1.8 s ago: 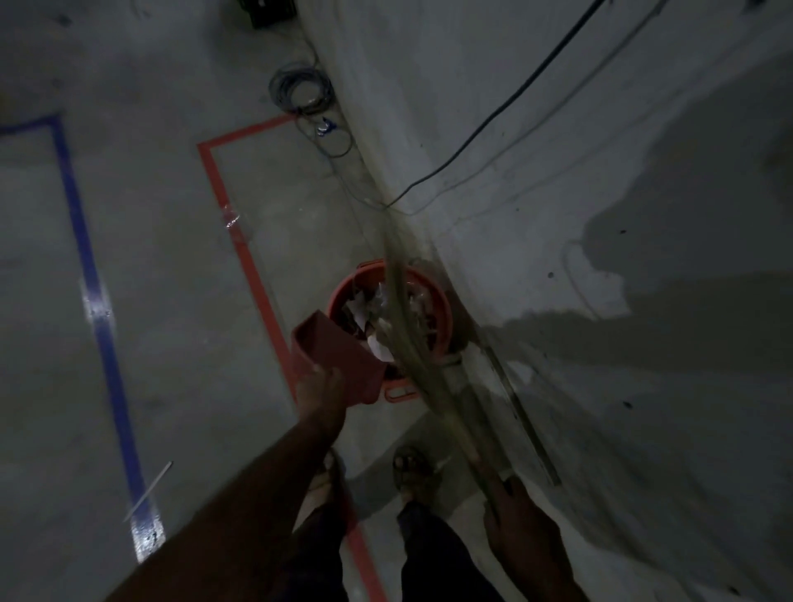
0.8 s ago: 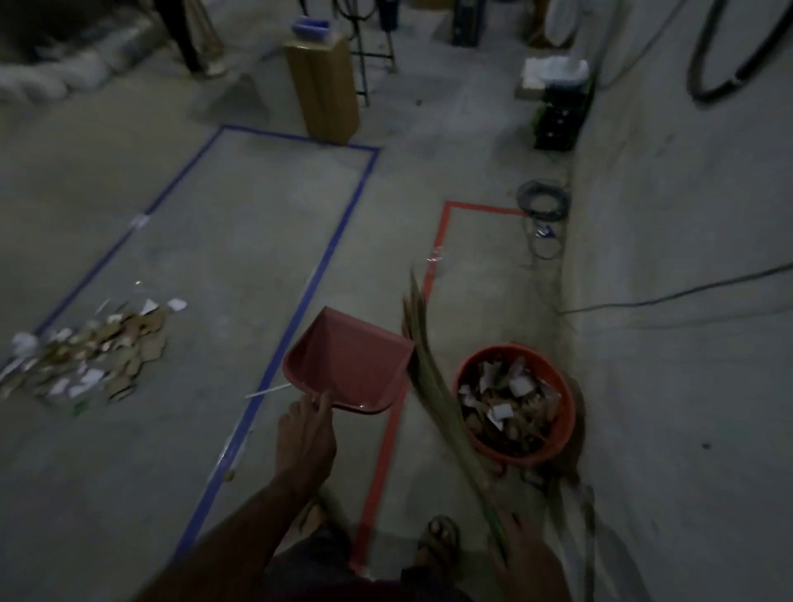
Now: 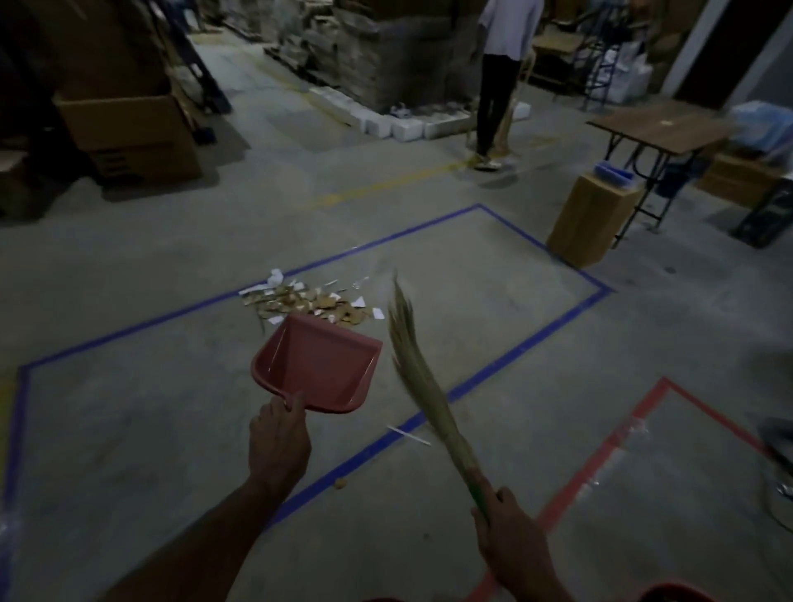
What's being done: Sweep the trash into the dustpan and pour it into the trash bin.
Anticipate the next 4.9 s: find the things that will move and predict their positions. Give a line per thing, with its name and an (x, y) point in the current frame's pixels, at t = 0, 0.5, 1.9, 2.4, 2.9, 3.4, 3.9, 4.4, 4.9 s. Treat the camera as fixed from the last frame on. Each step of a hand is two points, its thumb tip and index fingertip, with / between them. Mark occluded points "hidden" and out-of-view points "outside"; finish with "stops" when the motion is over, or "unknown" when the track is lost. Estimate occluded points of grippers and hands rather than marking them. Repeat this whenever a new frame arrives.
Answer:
red plastic dustpan: (317, 364) (242, 314) (230, 288) (218, 298) (226, 292) (204, 275) (216, 264) (211, 272) (242, 292)
grass broom with green handle: (437, 412) (342, 330) (304, 292) (271, 303) (292, 294) (243, 263) (270, 275) (248, 269) (289, 285)
pile of cardboard and paper scraps: (310, 302) (310, 302) (310, 302) (310, 302) (304, 286) (285, 260) (283, 255) (283, 259) (293, 260)
crumpled green wrapper: (268, 340) (268, 340) (268, 340) (268, 340) (280, 300) (286, 283) stops
left hand: (286, 436)/(291, 411) (219, 376)/(223, 357) (222, 307)/(224, 304) (214, 314)/(212, 314) (222, 310)/(222, 305) (203, 294)/(200, 289) (207, 281)/(208, 276) (197, 287)/(199, 283) (220, 304)/(225, 300)
right hand: (473, 506)/(478, 459) (381, 384)/(376, 355) (325, 304)/(324, 300) (300, 311)/(297, 309) (318, 309)/(317, 302) (263, 280)/(261, 273) (277, 286)/(283, 285) (261, 282)/(263, 279) (300, 299)/(305, 294)

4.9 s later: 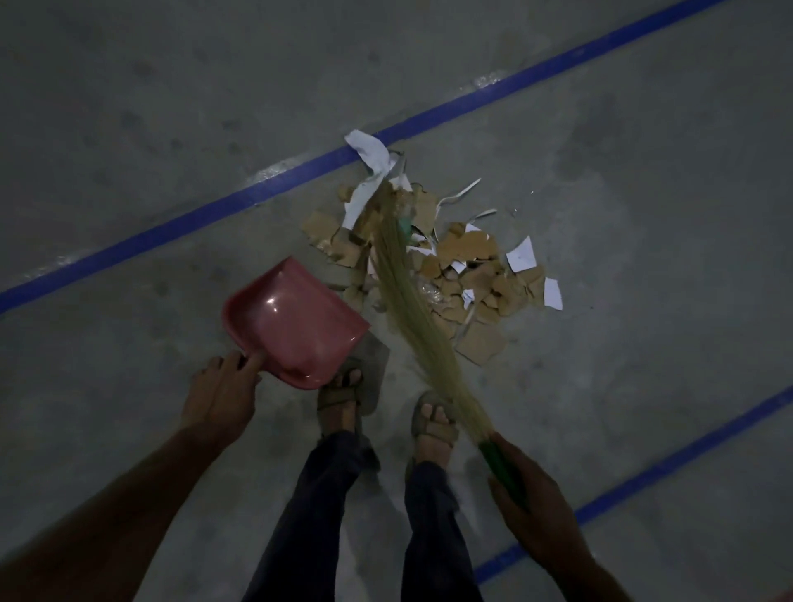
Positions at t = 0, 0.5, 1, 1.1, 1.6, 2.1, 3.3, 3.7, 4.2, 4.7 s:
red plastic dustpan: (295, 324) (347, 307) (409, 294) (409, 295) (415, 312) (448, 367) hidden hidden outside outside
grass broom with green handle: (431, 348) (508, 261) (491, 302) (483, 318) (472, 359) (540, 431) hidden hidden outside outside
pile of cardboard and paper scraps: (446, 258) (439, 271) (463, 261) (464, 259) (482, 271) (436, 210) stops
crumpled green wrapper: (404, 227) (404, 227) (429, 210) (428, 210) hidden hidden (354, 476) stops
left hand: (249, 388)/(258, 367) (310, 340)/(322, 327) (375, 323)/(383, 312) (379, 331)/(390, 318) (402, 364)/(405, 337) (436, 437)/(436, 402) unknown
right hand: (489, 477)/(492, 434) (541, 344)/(540, 312) (540, 375)/(532, 345) (532, 398)/(526, 371) (522, 478)/(520, 435) outside/(624, 567) unknown

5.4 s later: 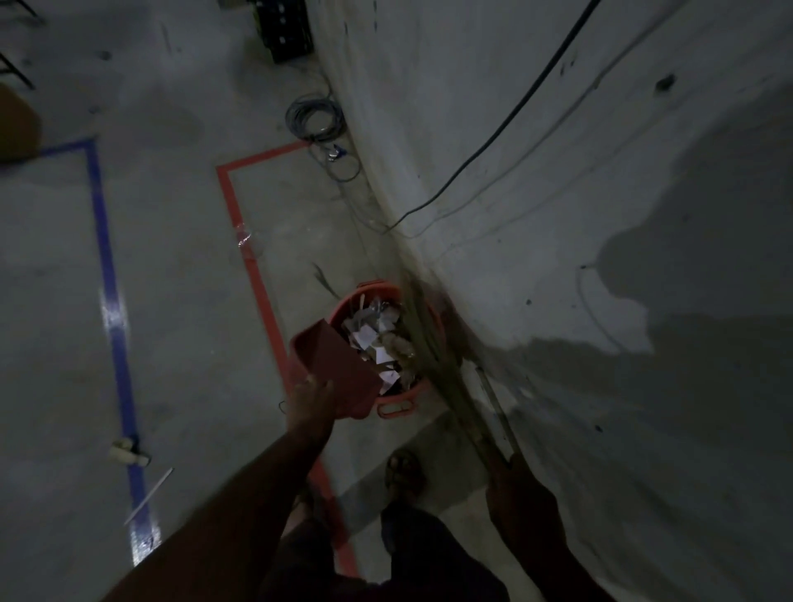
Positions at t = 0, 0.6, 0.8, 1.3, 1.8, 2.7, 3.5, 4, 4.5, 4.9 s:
red plastic dustpan: (336, 369) (262, 396) (184, 431) outside outside outside outside outside outside outside
grass broom with green handle: (449, 379) (394, 411) (343, 429) (10, 601) outside outside outside outside outside outside
left hand: (330, 424)/(327, 409) (242, 482)/(242, 449) (177, 545)/(176, 510) outside outside outside outside outside outside outside
right hand: (491, 479)/(473, 472) (469, 456)/(462, 425) (418, 566)/(407, 489) outside outside outside outside outside outside outside

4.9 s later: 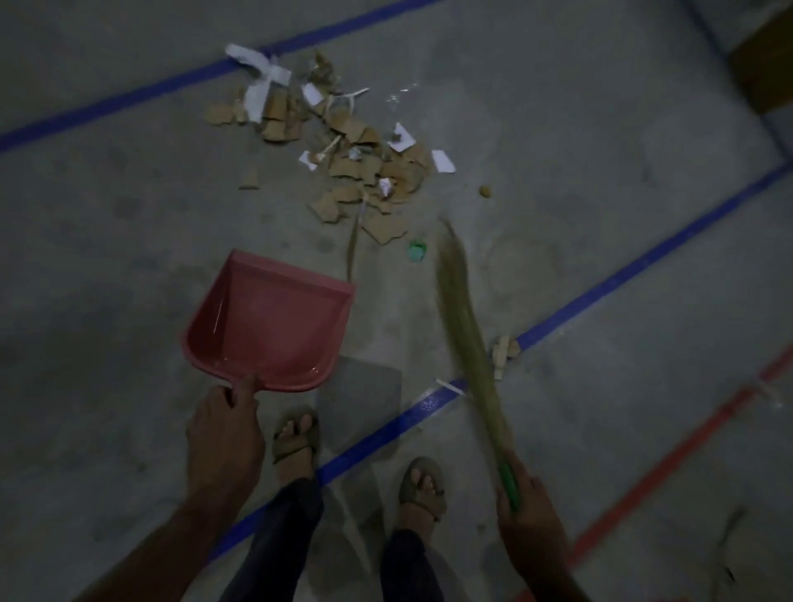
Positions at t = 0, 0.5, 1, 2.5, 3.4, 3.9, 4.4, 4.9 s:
red plastic dustpan: (270, 321) (313, 311) (297, 315) (220, 216) (178, 125) (106, 59) (73, 74) (138, 63)
grass broom with green handle: (475, 360) (409, 367) (457, 465) (401, 253) (369, 223) (331, 153) (206, 104) (306, 106)
pile of cardboard and paper scraps: (344, 146) (344, 146) (344, 146) (344, 146) (344, 146) (327, 100) (298, 66) (304, 32)
white plastic straw: (451, 387) (454, 363) (244, 88) stops
left hand: (239, 414)/(247, 388) (263, 379)/(273, 360) (252, 391)/(262, 365) (222, 301)/(216, 277) (173, 196)/(175, 180) (95, 134)/(95, 112) (74, 145)/(70, 123) (138, 135)/(135, 109)
right hand: (501, 497)/(507, 453) (421, 456)/(431, 431) (439, 546)/(454, 503) (471, 289)/(446, 262) (455, 257)/(424, 234) (398, 222)/(384, 185) (246, 149)/(242, 135) (363, 176)/(351, 126)

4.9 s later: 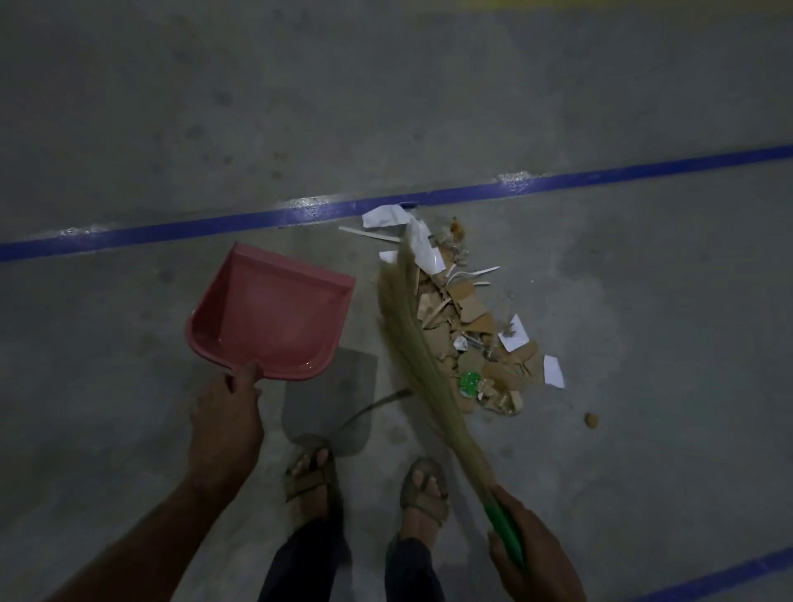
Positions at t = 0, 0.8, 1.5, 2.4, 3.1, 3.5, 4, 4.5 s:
red plastic dustpan: (271, 312) (252, 333) (300, 450) (345, 470) (439, 418) (449, 411) stops
grass broom with green handle: (439, 397) (434, 381) (445, 429) (506, 492) (581, 411) (529, 448) (559, 430) (557, 399)
pile of cardboard and paper scraps: (465, 317) (469, 328) (489, 375) (509, 414) (504, 373) (524, 381) (523, 389) (503, 364)
crumpled green wrapper: (470, 384) (470, 384) (470, 384) (470, 384) (470, 384) (445, 397) (413, 391) (422, 390)
left hand: (244, 406)/(251, 374) (225, 420)/(229, 395) (266, 560)/(271, 512) (288, 586)/(304, 533) (402, 462)/(412, 444) (426, 456)/(434, 435) (426, 461)/(431, 441) (421, 449)/(430, 430)
right hand: (485, 543)/(491, 484) (466, 486)/(465, 444) (512, 543)/(505, 498) outside/(587, 601) (628, 485)/(617, 452) (612, 547)/(595, 506) (631, 568)/(623, 516) (618, 484)/(606, 449)

